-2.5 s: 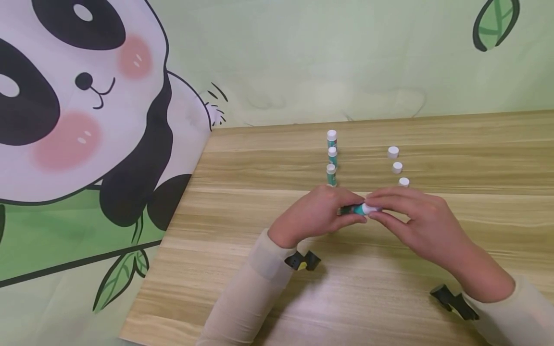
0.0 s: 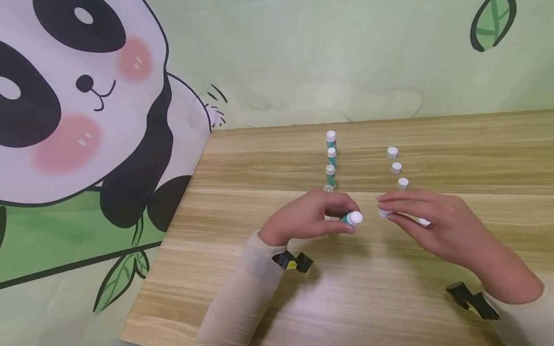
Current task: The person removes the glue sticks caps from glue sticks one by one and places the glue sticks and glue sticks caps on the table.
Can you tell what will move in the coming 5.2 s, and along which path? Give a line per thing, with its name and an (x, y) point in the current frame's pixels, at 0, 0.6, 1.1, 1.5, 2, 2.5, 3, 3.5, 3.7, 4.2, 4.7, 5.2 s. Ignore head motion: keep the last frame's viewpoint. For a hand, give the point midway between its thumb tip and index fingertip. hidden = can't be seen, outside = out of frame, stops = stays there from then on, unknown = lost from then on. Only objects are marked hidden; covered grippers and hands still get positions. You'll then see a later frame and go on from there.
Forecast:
green glue stick: (351, 219) (347, 228) (350, 233) (359, 231) (367, 236) (367, 232) (366, 229) (367, 229) stops
white glue stick cap: (384, 211) (380, 218) (384, 219) (385, 221) (386, 226) (385, 228) (384, 231) (384, 232) stops
left hand: (347, 222) (344, 231) (346, 235) (355, 233) (362, 237) (362, 232) (361, 228) stops
right hand: (373, 210) (370, 221) (373, 219) (372, 221) (372, 225) (370, 227) (369, 229) (369, 230) (369, 229) (368, 229) (366, 231) (366, 234)

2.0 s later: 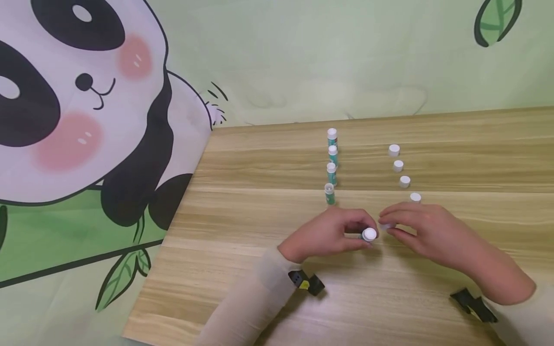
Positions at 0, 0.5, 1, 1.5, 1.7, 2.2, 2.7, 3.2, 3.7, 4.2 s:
white glue stick cap: (387, 225) (387, 227) (385, 230) (386, 231) (386, 231) (387, 232) stops
left hand: (363, 236) (363, 230) (362, 226) (363, 227) stops

